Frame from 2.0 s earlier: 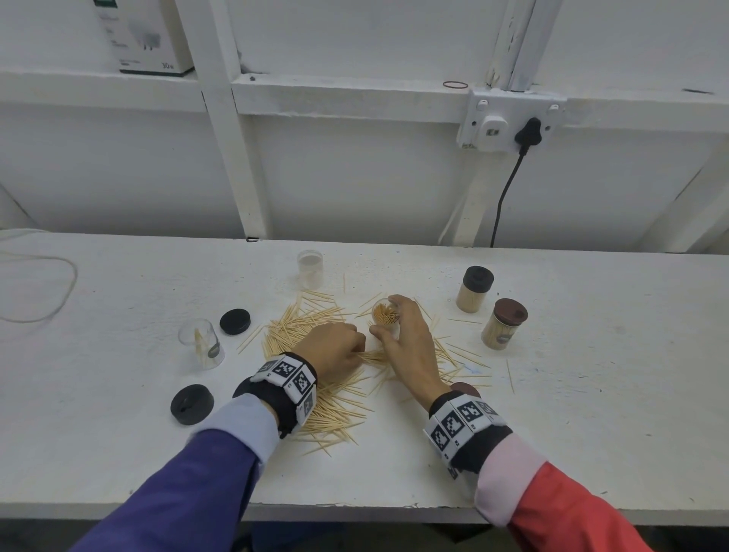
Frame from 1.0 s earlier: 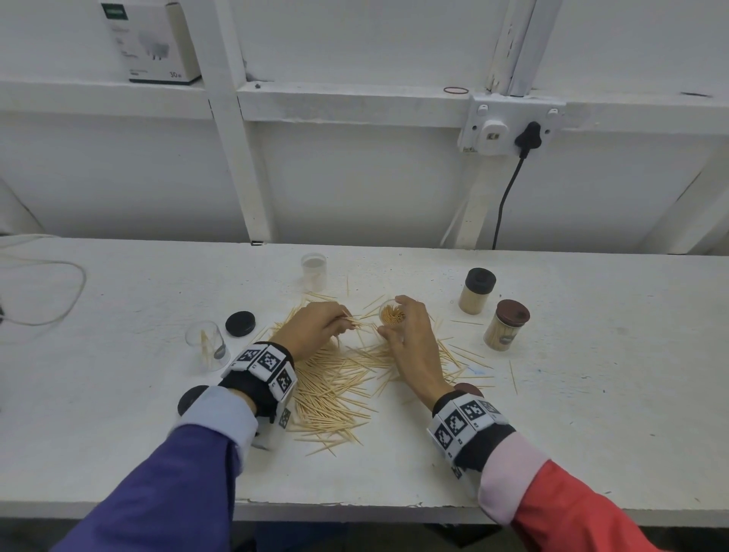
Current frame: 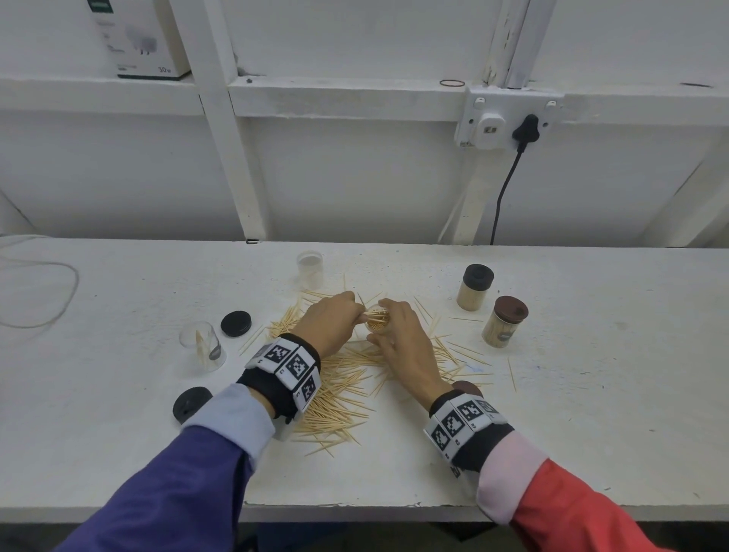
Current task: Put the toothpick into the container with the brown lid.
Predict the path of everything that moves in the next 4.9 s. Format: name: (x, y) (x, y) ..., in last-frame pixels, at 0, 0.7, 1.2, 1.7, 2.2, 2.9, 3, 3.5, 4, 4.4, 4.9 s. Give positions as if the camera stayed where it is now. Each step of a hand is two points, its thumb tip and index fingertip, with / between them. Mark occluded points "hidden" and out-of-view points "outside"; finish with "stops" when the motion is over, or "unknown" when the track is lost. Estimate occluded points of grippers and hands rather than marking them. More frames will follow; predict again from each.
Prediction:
open clear container filled with toothpicks: (377, 320) (376, 320) (372, 325) (373, 327) (371, 329) (373, 324) (372, 324) (373, 327) (373, 323) (374, 317) (345, 326)
left hand: (366, 311)/(355, 315) (358, 308)/(343, 317) (353, 312)/(351, 313) (352, 319)/(368, 299) (365, 315)/(360, 314) (369, 314)/(369, 307) (369, 310)/(370, 307) (376, 313)/(380, 306) (374, 301)/(369, 302) (349, 315)/(356, 294) (350, 340)/(348, 306)
right hand: (370, 333)/(380, 302) (370, 334)/(381, 301) (366, 340)/(372, 307) (363, 340)/(370, 306) (363, 340)/(370, 307) (360, 337)/(372, 308) (359, 337)/(370, 308) (358, 334)/(369, 302) (356, 333)/(367, 304) (370, 334)/(373, 298) (350, 339)/(354, 311)

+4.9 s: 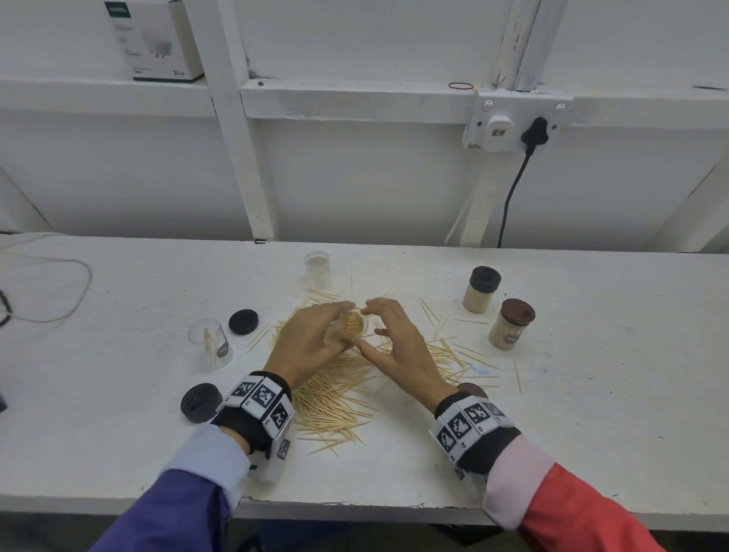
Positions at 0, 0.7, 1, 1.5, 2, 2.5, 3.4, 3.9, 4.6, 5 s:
open clear container filled with toothpicks: (351, 326) (342, 323) (340, 323) (341, 326) (338, 318) (360, 337) (363, 344) (354, 327) (345, 324) (345, 324)
left hand: (355, 340)/(354, 306) (344, 339)/(338, 310) (338, 338)/(337, 308) (335, 339)/(339, 310) (334, 334)/(333, 305) (359, 351)/(362, 321) (371, 357)/(372, 325) (368, 341)/(354, 306) (346, 339)/(341, 308) (346, 341)/(341, 309)
right hand: (355, 339)/(360, 311) (376, 336)/(370, 316) (362, 369)/(369, 351) (368, 353)/(373, 356) (384, 323)/(384, 326) (377, 333)/(376, 330) (383, 327)/(372, 322) (375, 324)/(362, 306) (355, 372)/(360, 333) (359, 369)/(359, 345)

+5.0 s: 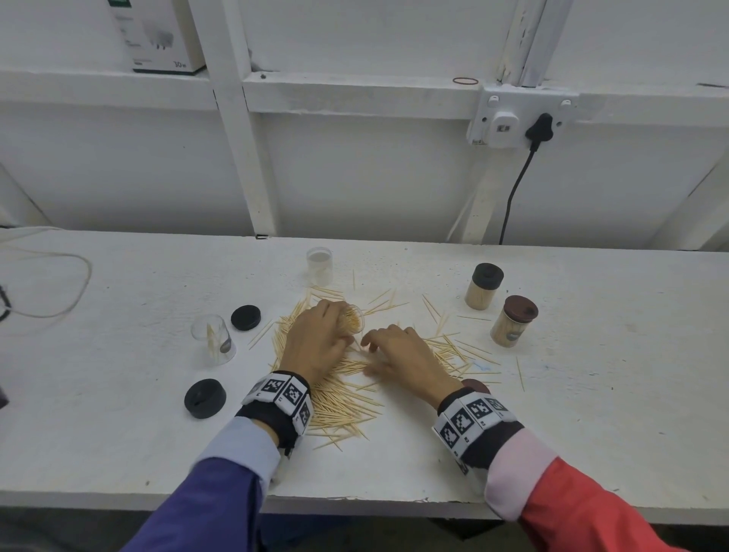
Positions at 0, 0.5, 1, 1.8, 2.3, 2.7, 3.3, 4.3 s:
open clear container filled with toothpicks: (349, 320) (349, 321) (333, 308) (361, 337) (363, 335) (355, 324) (356, 323) (349, 318)
small bunch of toothpicks: hidden (359, 362) (370, 324) (370, 328) hidden hidden hidden hidden
left hand: (349, 337)/(344, 305) (350, 336)/(344, 304) (326, 327)/(328, 294) (363, 351)/(365, 316) (374, 350)/(368, 318) (372, 332)/(356, 302) (370, 334)/(355, 300) (360, 330)/(343, 300)
right hand: (362, 365)/(362, 341) (370, 356)/(371, 354) (393, 325)/(390, 328) (378, 336)/(379, 334) (382, 326)/(371, 320) (372, 320)/(387, 280) (368, 327)/(365, 294) (360, 384)/(377, 344)

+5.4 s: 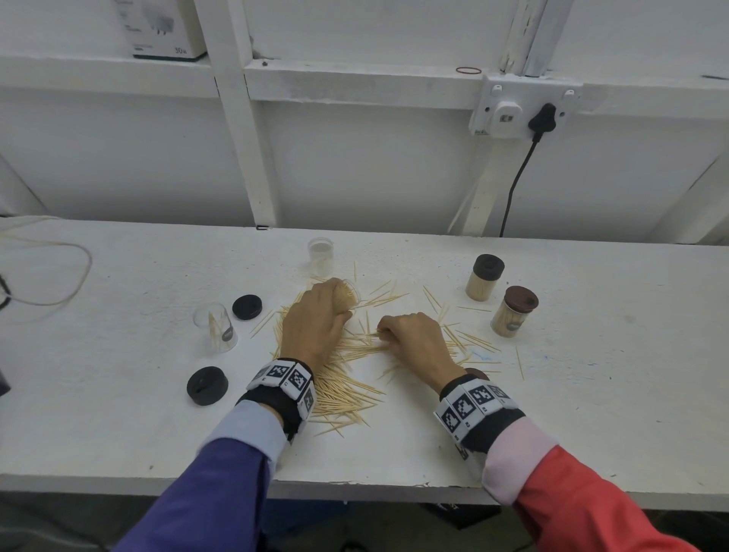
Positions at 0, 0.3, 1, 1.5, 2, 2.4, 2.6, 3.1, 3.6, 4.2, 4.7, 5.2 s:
open clear container filled with toothpicks: (343, 298) (343, 302) (360, 317) (363, 322) (366, 325) (365, 320) (366, 321) (368, 324) (372, 327) (361, 313) (360, 314) (351, 306)
small bunch of toothpicks: (369, 335) (379, 305) (377, 314) (378, 316) (381, 318) (382, 314) hidden hidden hidden hidden hidden hidden
left hand: (347, 311)/(335, 281) (347, 316)/(338, 286) (364, 329)/(359, 297) (370, 337)/(368, 303) (373, 338)/(370, 304) (374, 335)/(369, 300) (374, 334)/(368, 299) (377, 339)/(372, 303) (384, 341)/(380, 307) (378, 322)/(359, 291) (376, 323)/(362, 292) (353, 321)/(345, 290)
right hand: (386, 326)/(381, 329) (399, 310)/(394, 312) (390, 316)/(386, 315) (387, 317)/(383, 315) (382, 320)/(383, 318) (381, 319)/(382, 310) (382, 322)/(389, 317) (389, 317)/(380, 313) (385, 315)/(373, 292) (372, 312)/(372, 286) (372, 313)/(366, 296) (379, 342)/(376, 342)

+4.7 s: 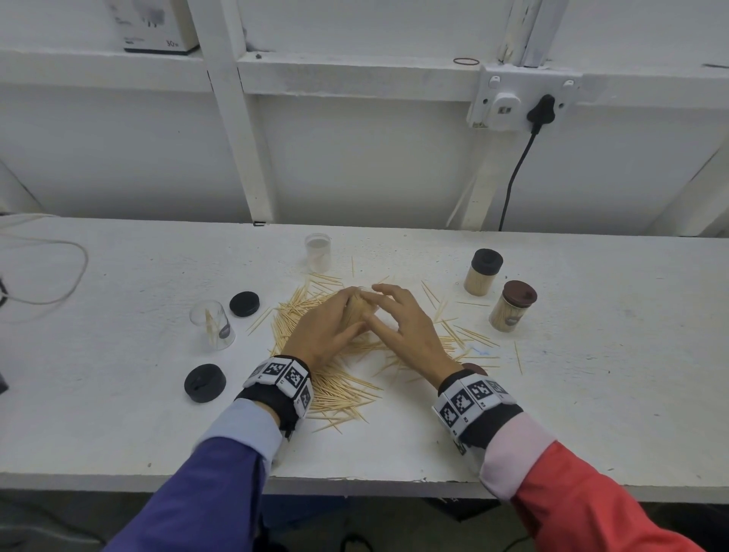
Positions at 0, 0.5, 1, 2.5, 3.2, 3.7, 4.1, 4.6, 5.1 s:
open clear container filled with toothpicks: (358, 310) (348, 302) (340, 301) (354, 308) (346, 299) (345, 300) (337, 296) (363, 323) (361, 314)
small bunch of toothpicks: hidden (363, 344) (372, 311) hidden hidden hidden hidden hidden hidden
small bunch of toothpicks: hidden hidden hidden hidden hidden (360, 345) (367, 312) hidden hidden
left hand: (374, 319)/(360, 288) (351, 317)/(342, 286) (337, 316)/(334, 286) (370, 320)/(353, 289) (352, 312)/(336, 281) (351, 313)/(337, 283) (341, 310)/(331, 281) (368, 337)/(367, 305) (377, 328)/(362, 297)
right hand: (369, 309)/(363, 291) (376, 338)/(374, 338) (388, 311)/(387, 313) (366, 313)/(361, 286) (359, 356)/(353, 327) (369, 342)/(369, 344) (388, 310)/(386, 315) (389, 322)/(383, 318) (375, 301)/(372, 289)

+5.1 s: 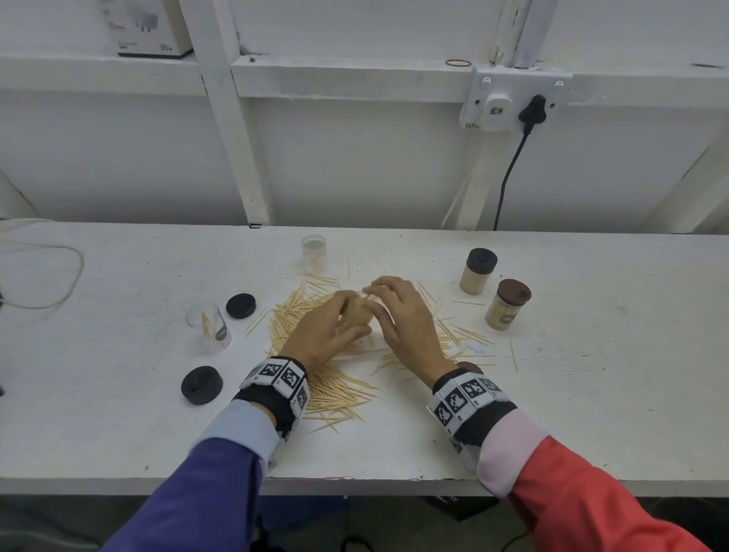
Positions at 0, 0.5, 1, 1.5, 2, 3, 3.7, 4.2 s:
open clear container filled with toothpicks: (357, 314) (350, 310) (341, 296) (342, 298) (343, 299) (345, 304) (346, 306) (349, 309)
small bunch of toothpicks: hidden hidden hidden hidden hidden (384, 350) (376, 330) (372, 304)
left hand: (373, 328)/(358, 297) (368, 320)/(353, 291) (351, 310)/(333, 282) (348, 311)/(332, 284) (348, 313)/(334, 285) (351, 317)/(338, 288) (351, 318)/(339, 288) (348, 322)/(346, 291)
right hand: (371, 301)/(368, 289) (357, 318)/(354, 286) (373, 317)/(374, 294) (378, 335)/(382, 329) (373, 342)/(382, 322) (404, 354)/(395, 343) (390, 323)/(384, 327) (382, 308)/(381, 307)

